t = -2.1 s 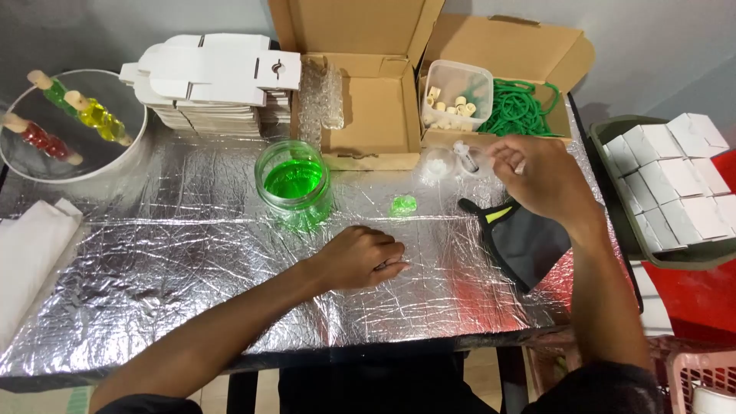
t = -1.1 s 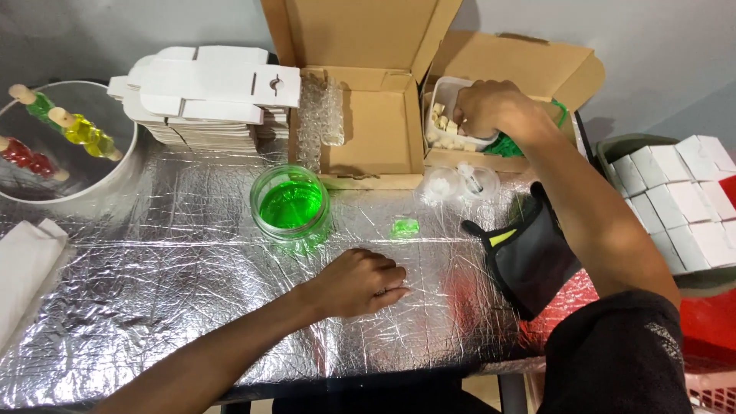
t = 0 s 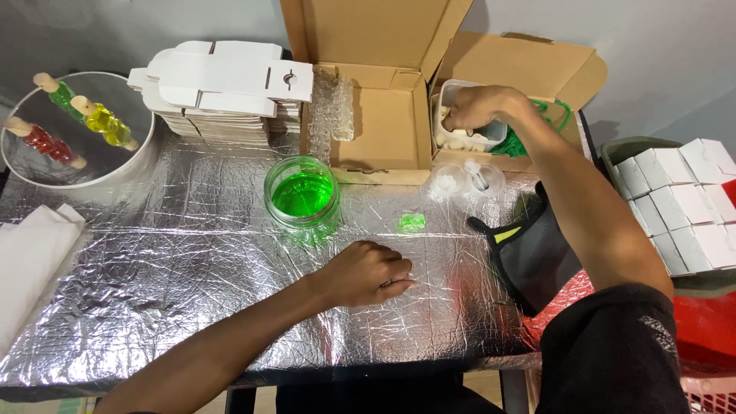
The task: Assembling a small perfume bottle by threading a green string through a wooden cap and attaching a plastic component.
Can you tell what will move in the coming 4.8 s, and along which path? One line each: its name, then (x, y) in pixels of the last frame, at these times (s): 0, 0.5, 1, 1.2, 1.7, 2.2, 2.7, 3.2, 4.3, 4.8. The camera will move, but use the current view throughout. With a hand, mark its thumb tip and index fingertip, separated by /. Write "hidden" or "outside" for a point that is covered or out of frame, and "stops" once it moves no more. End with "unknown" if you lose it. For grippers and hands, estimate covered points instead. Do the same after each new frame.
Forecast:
wooden bottle cap: hidden (459, 105) (468, 136) (435, 191) (412, 228) (421, 226) (444, 220) (450, 232) (411, 269) (410, 272)
small wooden bead: hidden hidden (455, 150) (422, 202) (414, 214) (406, 227) (398, 241) (393, 235) (402, 240) (401, 239)
left hand: (407, 283)/(393, 282) (411, 283)/(400, 279) (407, 261)/(397, 262) (406, 251)/(407, 219) (405, 249)/(409, 231) (395, 238)/(412, 228) (399, 239)/(407, 236) (392, 237)/(397, 238) (404, 242)/(410, 236) (399, 244)/(410, 233)
right hand: (449, 129)/(464, 132) (447, 119)/(467, 126) (470, 152)/(451, 142) (441, 212)/(419, 190) (412, 245)/(394, 218) (412, 244)/(397, 222) (447, 230)/(430, 211) (455, 242)/(444, 229) (414, 282)/(403, 266) (519, 177)/(515, 176)

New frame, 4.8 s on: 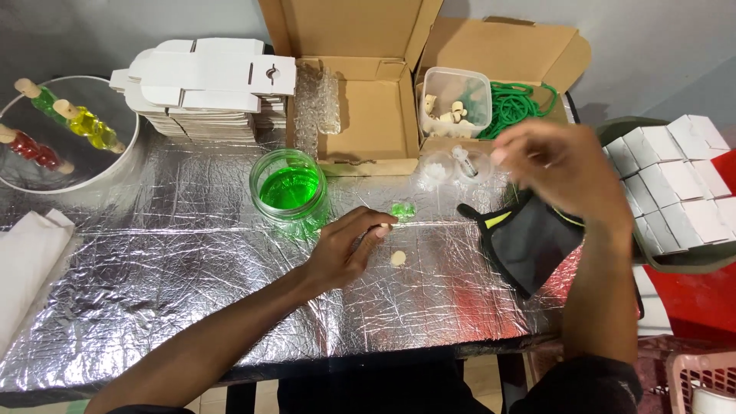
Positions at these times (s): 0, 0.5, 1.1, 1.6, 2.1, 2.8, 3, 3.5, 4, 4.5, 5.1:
wooden bottle cap: (398, 259) (398, 259) (398, 259) (398, 259) (396, 248) (393, 233) (395, 235) (397, 232) (389, 226) stops
green string: hidden hidden (499, 89) (553, 34) (508, 116) (445, 229) (535, 216) (528, 213) (529, 214) (527, 211) (524, 211)
left hand: (383, 231)/(394, 220) (375, 226)/(377, 238) (377, 239)/(382, 226) (403, 272)/(414, 241) (397, 266)/(416, 253) (392, 242)/(400, 228) (397, 246)/(398, 228) (398, 237)/(405, 225) (386, 226)/(403, 215) (381, 224)/(388, 200) (385, 228)/(391, 203)
right hand: (496, 157)/(494, 157) (514, 89)/(508, 77) (505, 80)/(507, 81) outside/(597, 5) unknown

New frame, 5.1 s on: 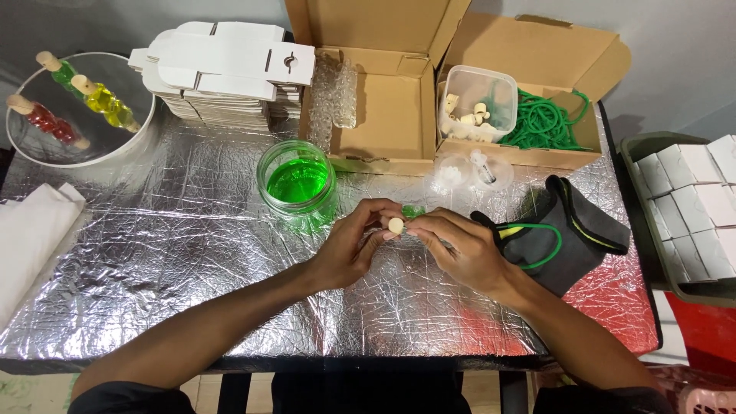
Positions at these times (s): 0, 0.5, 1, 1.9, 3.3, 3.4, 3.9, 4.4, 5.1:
wooden bottle cap: (396, 225) (394, 222) (393, 219) (396, 237) (398, 230) (398, 231) (399, 233) (402, 240) (407, 242)
left hand: (390, 232)/(398, 206) (389, 230)/(393, 205) (386, 226)/(390, 205) (399, 248)/(398, 230) (395, 233)/(399, 222) (396, 232)/(400, 223) (390, 234)/(394, 231) (389, 237)/(401, 236) (396, 254)/(398, 241)
right hand: (415, 227)/(406, 225) (411, 236)/(417, 207) (420, 224)/(415, 213) (409, 238)/(400, 230) (416, 231)/(413, 229) (415, 232)/(413, 228) (409, 237)/(406, 233) (409, 241)/(408, 239) (418, 247)/(414, 238)

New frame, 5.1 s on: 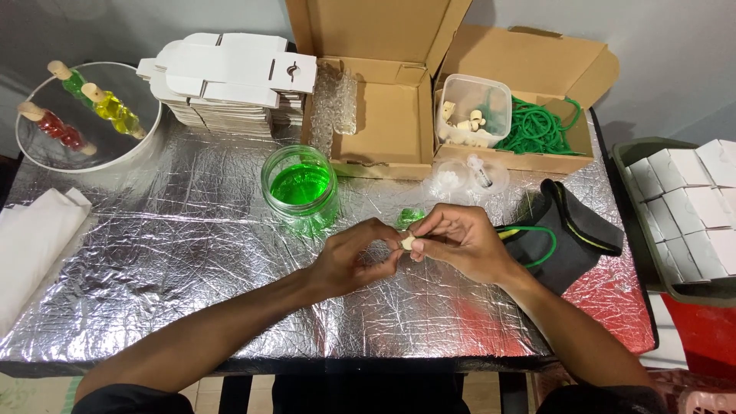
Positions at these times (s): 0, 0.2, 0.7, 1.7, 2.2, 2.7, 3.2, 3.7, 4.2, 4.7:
left hand: (397, 254)/(399, 242) (396, 247)/(395, 238) (397, 244)/(399, 237) (397, 245)/(398, 244) (403, 252)/(401, 226) (399, 242)/(399, 224) (398, 243)/(399, 224) (402, 247)/(402, 235) (397, 247)/(396, 240) (395, 244)/(395, 246)
right hand: (418, 248)/(414, 239) (422, 240)/(417, 231) (417, 240)/(414, 232) (418, 238)/(414, 223) (413, 244)/(412, 228) (419, 243)/(411, 219) (421, 237)/(412, 229) (418, 243)/(410, 237) (410, 250)/(403, 238) (413, 252)/(401, 239)

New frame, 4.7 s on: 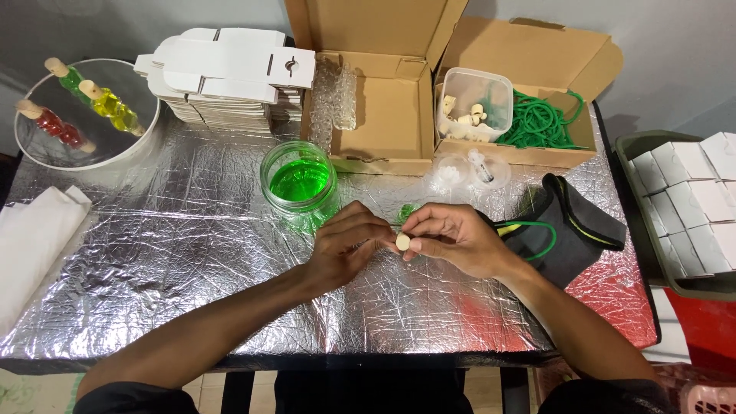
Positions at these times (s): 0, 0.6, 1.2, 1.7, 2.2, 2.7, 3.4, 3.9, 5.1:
wooden bottle cap: (403, 243) (402, 248) (422, 228) (406, 238) (403, 237) (402, 234) (403, 247) (401, 245) (394, 249)
green string: (529, 223) (527, 222) (527, 223) (523, 226) (523, 231) (523, 232) (442, 280) (430, 272) (410, 254)
left hand: (395, 240)/(394, 242) (393, 246)/(395, 247) (382, 226)/(379, 214) (404, 250)/(403, 224) (401, 248)/(402, 228) (399, 245)/(400, 228) (400, 245)/(411, 246) (397, 239)/(409, 243) (390, 255)/(403, 241)
right hand: (413, 248)/(401, 235) (410, 253)/(398, 240) (430, 233)/(417, 221) (417, 244)/(405, 232) (414, 245)/(403, 226) (423, 234)/(413, 223) (426, 245)/(411, 216) (412, 242)/(410, 236) (436, 279)/(442, 262)

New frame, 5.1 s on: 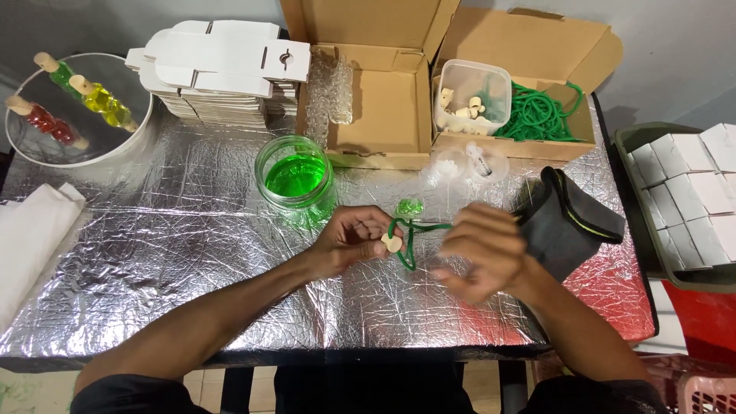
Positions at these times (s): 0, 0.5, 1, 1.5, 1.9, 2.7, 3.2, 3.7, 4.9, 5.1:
wooden bottle cap: (392, 243) (386, 224) (387, 239) (386, 235) (401, 247) (379, 209) hidden hidden (388, 242) (389, 244)
green string: (408, 247) (395, 254) (386, 263) (388, 254) (407, 254) (410, 208) (419, 189) (424, 187) (422, 260) (408, 269)
left hand: (389, 249)/(402, 235) (382, 226)/(394, 220) (384, 231)/(398, 236) (384, 228)/(399, 233) (391, 254)/(396, 239) (371, 202)/(386, 210) (356, 202)/(365, 199) (353, 203)/(362, 201) (392, 247)/(395, 236) (395, 249)/(394, 239)
right hand: (435, 272)/(441, 255) (393, 296)/(396, 297) (410, 243)/(403, 206) (421, 228)/(414, 222) (397, 281)/(395, 214) (444, 201)/(430, 206) (475, 172)/(472, 172) (489, 160)/(486, 151) (443, 249)/(435, 215) (402, 264)/(395, 246)

